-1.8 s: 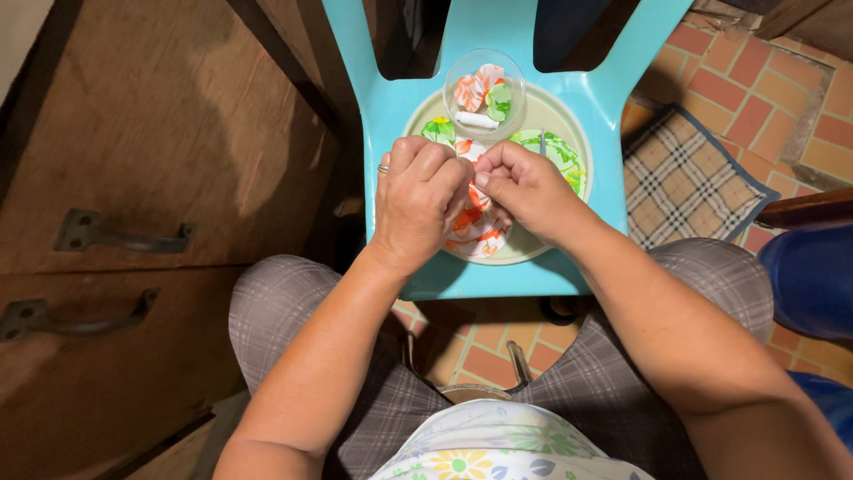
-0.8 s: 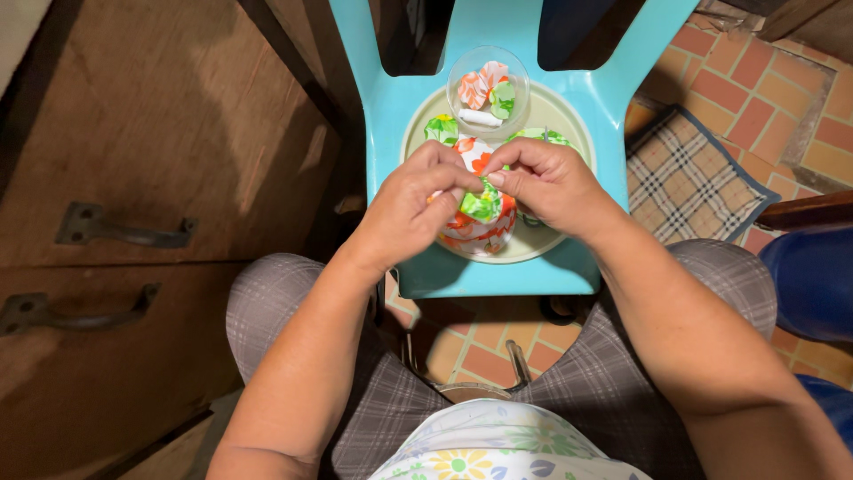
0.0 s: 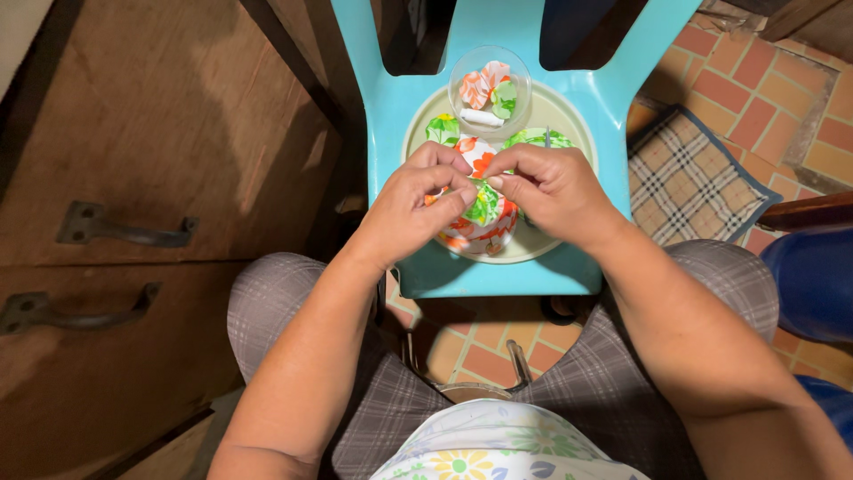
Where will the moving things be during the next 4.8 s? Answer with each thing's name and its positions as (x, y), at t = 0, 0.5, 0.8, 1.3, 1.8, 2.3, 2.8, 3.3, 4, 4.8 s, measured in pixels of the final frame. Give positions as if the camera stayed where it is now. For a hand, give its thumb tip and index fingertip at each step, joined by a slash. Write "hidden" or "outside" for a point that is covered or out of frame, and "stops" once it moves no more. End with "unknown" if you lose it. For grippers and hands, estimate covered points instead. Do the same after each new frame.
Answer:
green floral fabric circle: (482, 203) (477, 186) (475, 183) (465, 192) (469, 193) (472, 188) (464, 193) (458, 193) (465, 193) (475, 192)
left hand: (469, 198)/(469, 196) (474, 202)/(464, 193) (472, 200)/(465, 190) (447, 187)/(450, 178) (462, 192)/(456, 187) (461, 196)/(457, 189) (465, 206)/(462, 186) (466, 210)/(462, 191) (467, 198)/(455, 194) (484, 198)/(473, 182)
right hand: (496, 184)/(489, 178) (499, 184)/(494, 171) (485, 196)/(474, 178) (491, 201)/(488, 188) (483, 205)/(487, 193) (486, 204)/(485, 187) (490, 201)/(490, 194) (484, 203)/(483, 196) (489, 191)/(496, 181) (489, 192)/(491, 188)

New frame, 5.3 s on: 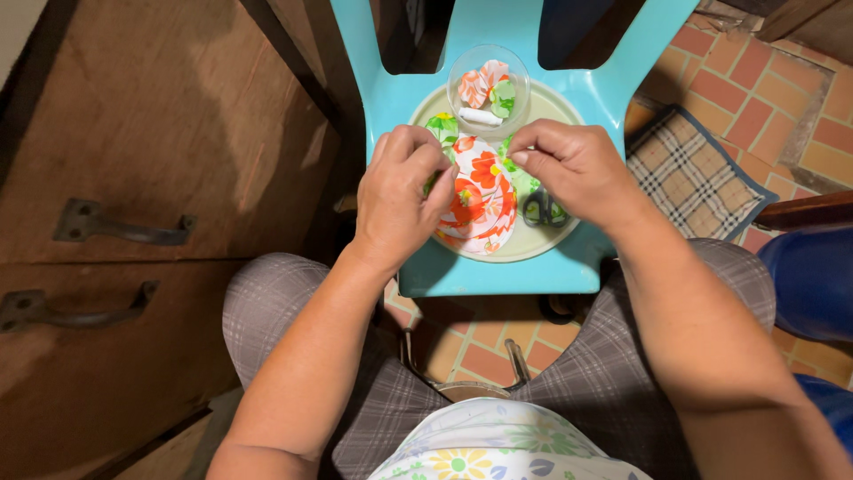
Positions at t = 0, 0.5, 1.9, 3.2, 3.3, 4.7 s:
green floral fabric circle: (433, 180) hidden (474, 188) (473, 205) (470, 205) (461, 191)
left hand: (451, 172)/(441, 166) (462, 168)/(450, 168) (460, 190)/(461, 181) (464, 203)/(465, 196) (466, 201)/(462, 195) (465, 195)/(462, 184)
right hand: (519, 159)/(515, 154) (496, 175)/(485, 139) (492, 182)/(488, 165) (488, 201)/(485, 191) (487, 203)/(483, 195) (486, 191)/(488, 189)

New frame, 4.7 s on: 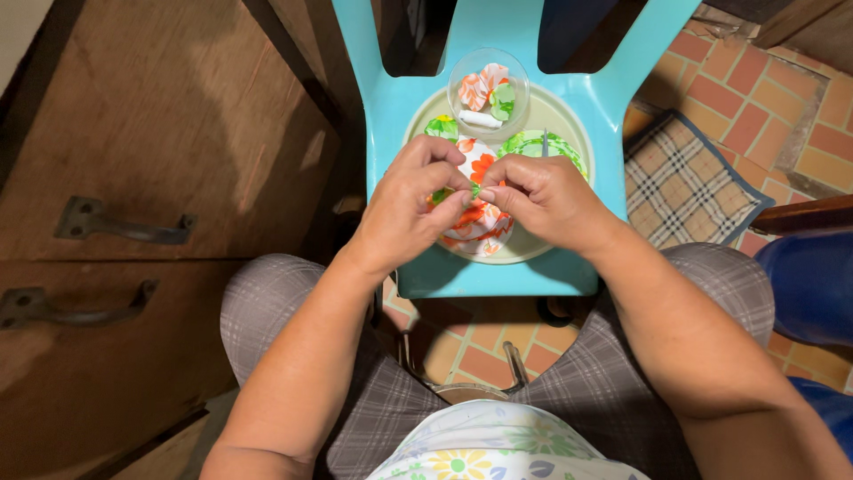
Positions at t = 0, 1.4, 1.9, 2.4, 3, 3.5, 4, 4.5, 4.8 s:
green floral fabric circle: (461, 195) (435, 195) (463, 184) (466, 188) (435, 202) (449, 196) (463, 190) (464, 205) (470, 206)
left hand: (465, 198)/(462, 188) (457, 189)/(447, 184) (463, 193)/(451, 183) (466, 194)/(456, 186) (458, 190)/(448, 181) (463, 190)/(457, 180) (444, 194)/(466, 173) (443, 198)/(464, 184) (453, 200)/(463, 184)
right hand: (486, 195)/(488, 192) (501, 182)/(497, 178) (483, 187)/(470, 165) (483, 188)/(480, 194) (492, 189)/(481, 191) (486, 185)/(473, 160) (481, 184)/(481, 187) (485, 190)/(482, 195) (487, 191)/(481, 193)

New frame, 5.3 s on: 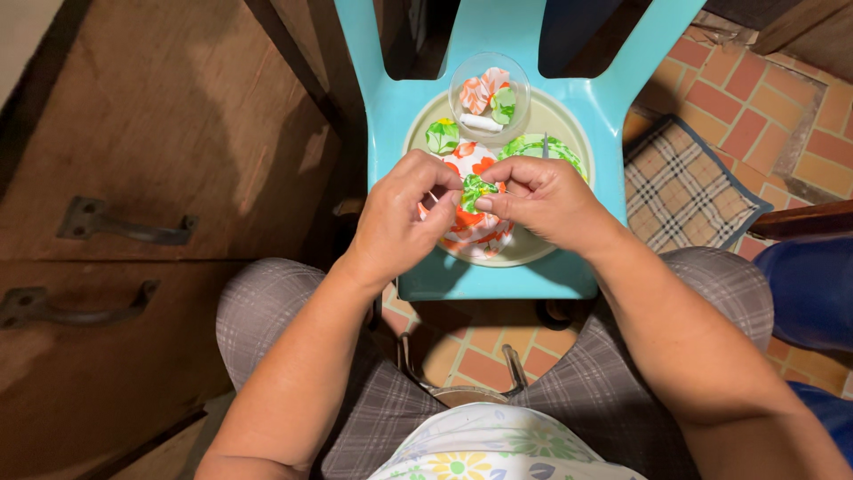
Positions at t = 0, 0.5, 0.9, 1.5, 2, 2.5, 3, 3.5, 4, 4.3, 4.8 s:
green floral fabric circle: (477, 193) (474, 190) (470, 195) (468, 201) (472, 200) (467, 202) (474, 202) (468, 203) stops
right hand: (483, 205)/(477, 184) (485, 203)/(483, 176) (479, 203)/(485, 186) (483, 213)/(480, 202) (483, 206)/(482, 192) (484, 211)/(484, 202) (486, 205)/(487, 193) (485, 208)/(486, 198) (478, 216)/(481, 206) (484, 209)/(487, 197) (486, 211)/(484, 193)

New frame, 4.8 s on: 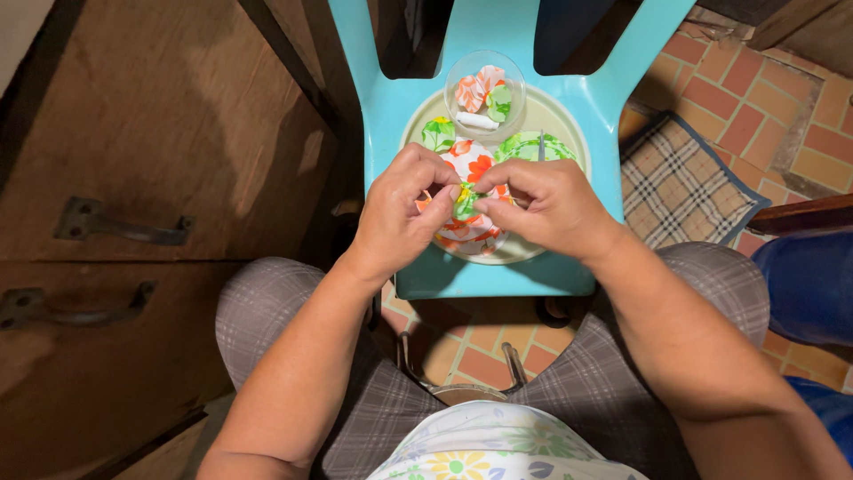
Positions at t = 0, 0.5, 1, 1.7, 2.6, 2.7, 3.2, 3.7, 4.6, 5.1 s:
green floral fabric circle: (465, 201) (462, 205) (465, 199) (466, 192) (455, 184) (452, 193) (433, 197) (440, 191) (453, 180) (466, 179)
left hand: (453, 192)/(453, 185) (454, 193)/(453, 182) (455, 195)/(457, 187) (448, 186)/(445, 173) (450, 201)/(447, 156) (473, 211)/(475, 169) (452, 195)/(453, 185) (435, 168)/(434, 158) (462, 188)/(460, 166) (454, 179)/(456, 166)
right hand: (485, 210)/(484, 191) (477, 219)/(481, 215) (474, 211)/(483, 193) (483, 208)/(485, 201) (483, 195)/(489, 190) (481, 202)/(488, 194) (494, 197)/(483, 189) (502, 177)/(491, 171) (479, 183)/(480, 185) (485, 188)/(488, 182)

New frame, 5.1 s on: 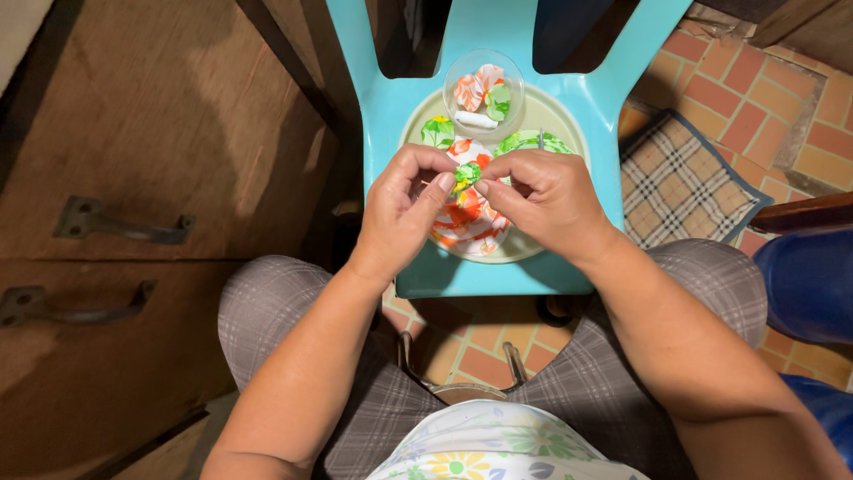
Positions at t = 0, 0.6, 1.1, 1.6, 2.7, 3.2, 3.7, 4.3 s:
left hand: (452, 177)/(454, 164) (462, 189)/(455, 183) (456, 190)/(449, 181) (467, 197)/(473, 181) (459, 212)/(459, 194) (454, 191)/(455, 176) (448, 186)/(459, 174) (462, 192)/(467, 174)
right hand: (484, 186)/(487, 180) (484, 193)/(483, 179) (485, 191)/(491, 186) (487, 199)/(492, 193) (487, 199)/(476, 194) (488, 192)/(474, 191) (496, 203)/(477, 199) (491, 207)/(468, 197)

